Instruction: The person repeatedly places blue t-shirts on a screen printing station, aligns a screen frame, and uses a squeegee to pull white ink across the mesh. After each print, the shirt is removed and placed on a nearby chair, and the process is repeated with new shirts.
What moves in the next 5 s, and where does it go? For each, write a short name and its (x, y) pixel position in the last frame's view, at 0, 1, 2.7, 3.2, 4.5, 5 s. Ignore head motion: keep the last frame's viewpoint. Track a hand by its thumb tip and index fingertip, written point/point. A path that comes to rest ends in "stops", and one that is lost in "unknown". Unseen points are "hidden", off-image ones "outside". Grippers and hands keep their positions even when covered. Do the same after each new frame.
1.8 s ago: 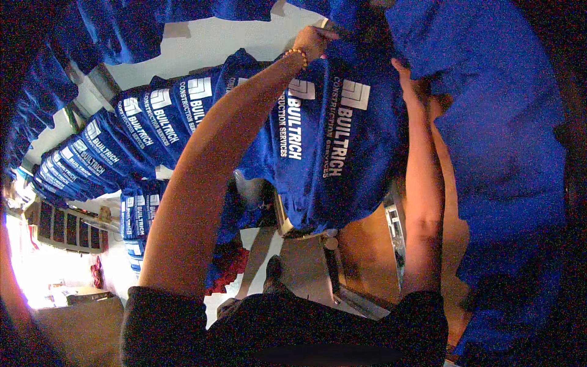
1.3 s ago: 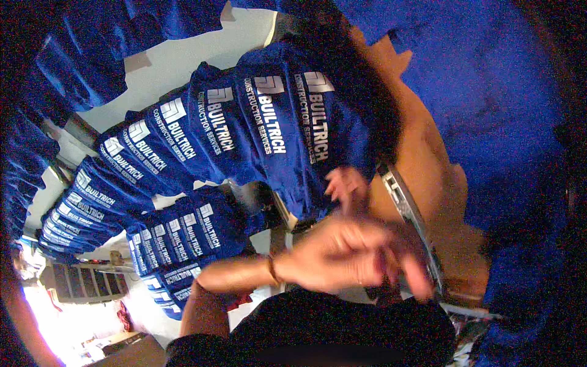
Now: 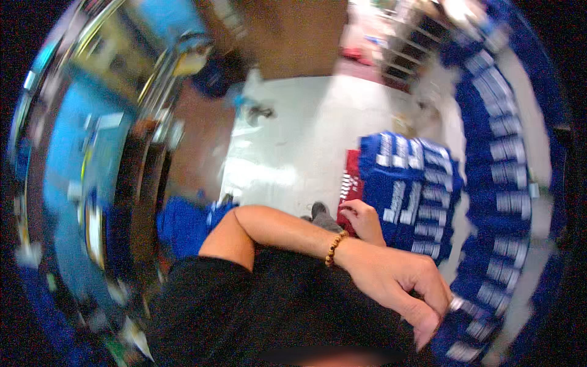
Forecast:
plain blue t-shirt: (188, 225) (196, 267) (142, 222) (133, 159) (95, 147) (93, 148)
left hand: (425, 336)/(413, 337) (209, 301)/(206, 303) (136, 217)/(138, 219) (112, 158)/(112, 161) (84, 177)/(83, 180) (80, 189)/(81, 191)
right hand: (345, 213)/(347, 208) (350, 165)/(350, 164) (167, 160)/(164, 162) (132, 146)/(131, 147) (87, 112)/(86, 109) (88, 107)/(88, 108)

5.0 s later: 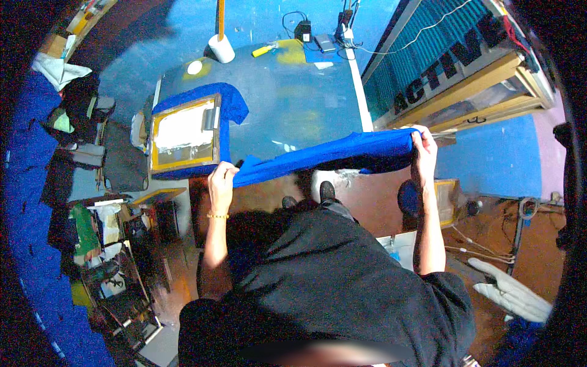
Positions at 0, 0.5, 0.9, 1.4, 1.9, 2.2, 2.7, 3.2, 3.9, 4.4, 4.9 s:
plain blue t-shirt: (326, 154) (316, 174) (314, 153) (307, 122) (311, 126) (307, 122) (319, 123) stops
wooden screen printing frame: (185, 134) (185, 134) (185, 134) (185, 134) (185, 134) (185, 134) (185, 134) (187, 139) (198, 141) stops
metal squeegee: (210, 119) (210, 119) (210, 119) (210, 119) (210, 119) (210, 119) (210, 119) (219, 123) (178, 128) (245, 122) (208, 125)
left hand: (234, 167)/(233, 168) (226, 169)/(224, 168) (219, 126)/(216, 126) (261, 83)/(254, 82) (305, 102)/(302, 89) (285, 94)/(276, 80) (238, 145)/(234, 141) (163, 166)/(152, 161) (166, 164)/(157, 157) stops
right hand: (412, 131)/(408, 129) (407, 162)/(411, 162) (414, 127)/(418, 129) (354, 75)/(360, 77) (322, 102)/(316, 90) (337, 90)/(339, 76) (247, 118)/(232, 116) (217, 121)/(213, 123) (157, 130)/(161, 133) (219, 124)/(214, 123) (173, 124)/(176, 125)

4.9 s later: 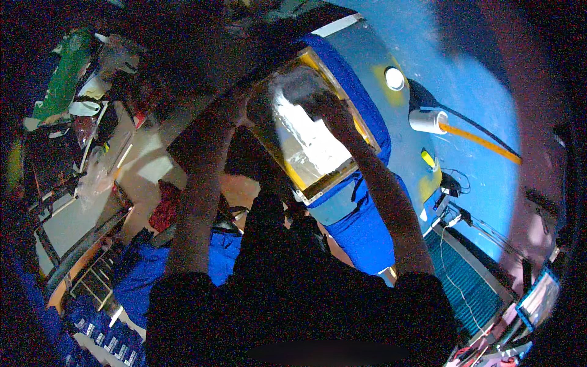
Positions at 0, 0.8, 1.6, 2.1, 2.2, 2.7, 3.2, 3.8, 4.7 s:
wooden screen printing frame: (310, 127) hidden (303, 127) (342, 177) (359, 194) (375, 236) stops
metal squeegee: (316, 101) (336, 145) (339, 160) (339, 160) (339, 160) (339, 160) (339, 160) (339, 160) (396, 250)
right hand: (319, 101)/(317, 98) (340, 156)/(337, 143) (356, 200)/(360, 192) (349, 220)/(355, 210) (357, 235)/(367, 227) (370, 267)/(379, 263) (370, 266)/(379, 261) (370, 263)/(378, 260) (396, 261)/(392, 255)

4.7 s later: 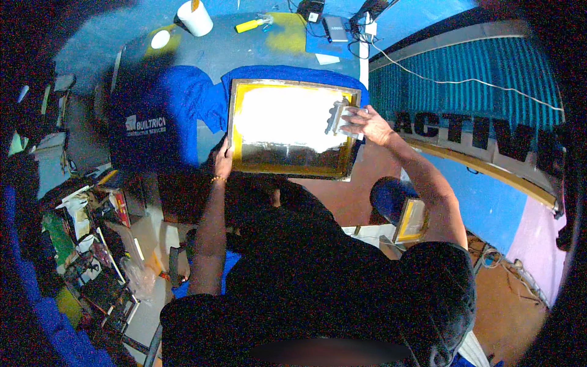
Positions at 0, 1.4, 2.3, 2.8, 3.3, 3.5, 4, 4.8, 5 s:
blue t-shirt with white logo: (160, 119) (160, 119) (160, 119) (160, 119) (165, 121) (162, 122) (159, 122) (116, 173) (107, 184)
metal squeegee: (344, 119) (254, 111) (345, 125) stops
left hand: (232, 148)/(226, 137) (237, 145)/(232, 136) (236, 149)/(231, 141) (126, 152)/(124, 151) (125, 138)/(120, 138) (124, 137)/(119, 137) (119, 136)/(117, 138) (79, 166)/(79, 160) (75, 174)/(72, 169)
right hand: (358, 130)/(343, 129) (271, 118)/(256, 122) (342, 131)/(330, 119) (208, 127)/(215, 126) (232, 127)/(237, 127) (230, 126)/(230, 130) (219, 125)/(223, 127) (184, 167)/(187, 158) (176, 178)/(173, 175)

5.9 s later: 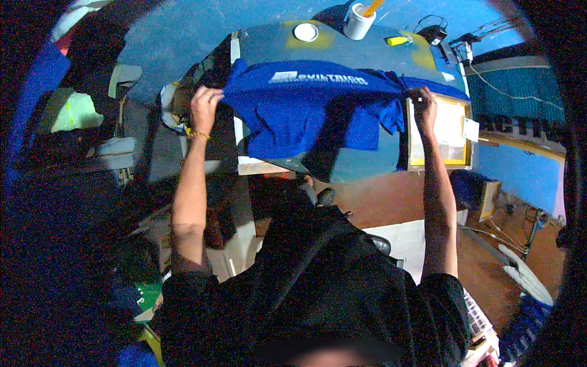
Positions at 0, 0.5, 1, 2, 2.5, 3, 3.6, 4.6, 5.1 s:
blue t-shirt with white logo: (312, 106) (306, 112) (318, 75) (315, 96) (313, 91) (328, 98) (227, 312) outside outside
left hand: (221, 96)/(219, 94) (200, 92)/(200, 88) (213, 43)/(211, 41) (254, 123)/(247, 122) (262, 119)/(256, 119) (276, 127)/(268, 122) (275, 366)/(260, 359) outside outside
right hand: (414, 97)/(412, 92) (433, 104)/(429, 97) (430, 57)/(428, 48) (358, 85)/(352, 77) (280, 75)/(278, 71) (294, 58)/(289, 47) (177, 295)/(143, 275) unknown

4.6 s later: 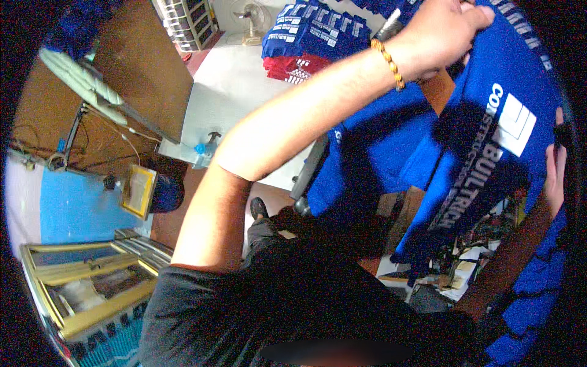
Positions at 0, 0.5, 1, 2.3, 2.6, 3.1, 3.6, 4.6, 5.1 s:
blue t-shirt with white logo: (486, 156) (379, 7) outside (451, 35) (464, 46) (469, 44) (468, 38) (458, 41) (457, 42)

